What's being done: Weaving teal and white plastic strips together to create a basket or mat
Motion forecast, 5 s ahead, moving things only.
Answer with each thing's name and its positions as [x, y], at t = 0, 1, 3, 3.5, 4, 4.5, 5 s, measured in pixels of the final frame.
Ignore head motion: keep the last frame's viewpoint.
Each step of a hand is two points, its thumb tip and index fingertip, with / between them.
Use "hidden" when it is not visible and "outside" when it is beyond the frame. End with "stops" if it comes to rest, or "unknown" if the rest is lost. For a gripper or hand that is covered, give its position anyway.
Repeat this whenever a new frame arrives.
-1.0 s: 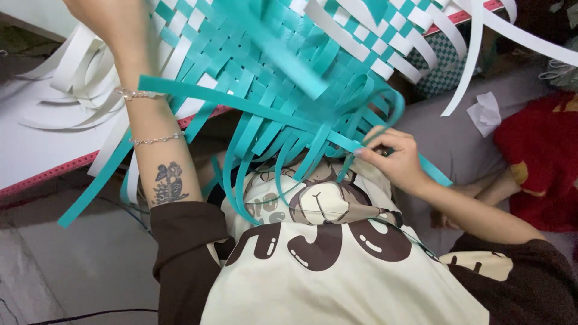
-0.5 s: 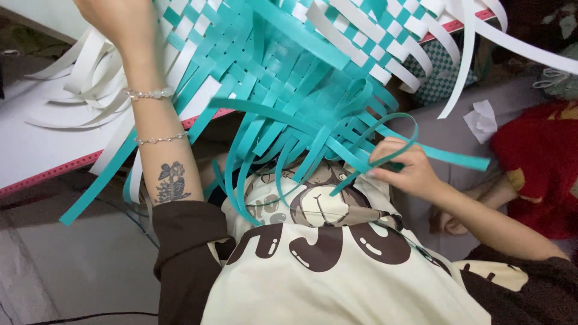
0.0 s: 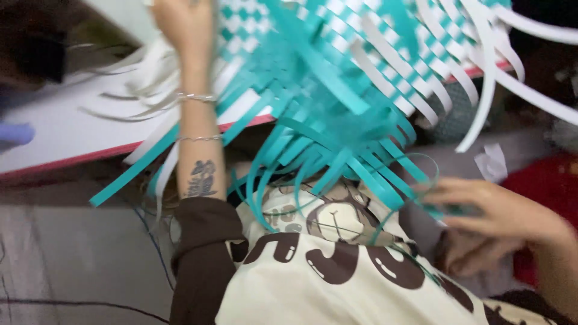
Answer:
teal and white woven mat: [330, 68] [315, 41] [297, 58] [325, 77] [325, 75] [316, 74] [318, 69]
long teal plastic strip: [361, 167] [332, 174] hidden [360, 166] [358, 165] [359, 167] [356, 162]
bunch of teal plastic strips: [303, 50] outside hidden outside outside outside outside
left hand: outside outside/[205, 4] outside/[189, 17] outside/[177, 14] outside/[182, 14] stops
right hand: [439, 222]/[417, 209] outside unknown

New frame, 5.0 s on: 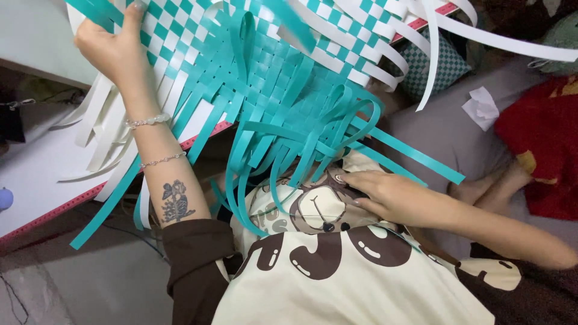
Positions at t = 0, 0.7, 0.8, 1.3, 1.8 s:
bunch of teal plastic strips: [98, 11] outside outside outside [89, 1]
left hand: [137, 0]/[111, 45] [137, 2]/[123, 37] [138, 3]/[124, 37] [135, 3]/[122, 31] outside/[126, 27]
right hand: [356, 201]/[340, 177] [356, 184]/[344, 170] [342, 195]/[331, 185] [354, 203]/[344, 198] [360, 156]/[357, 138]

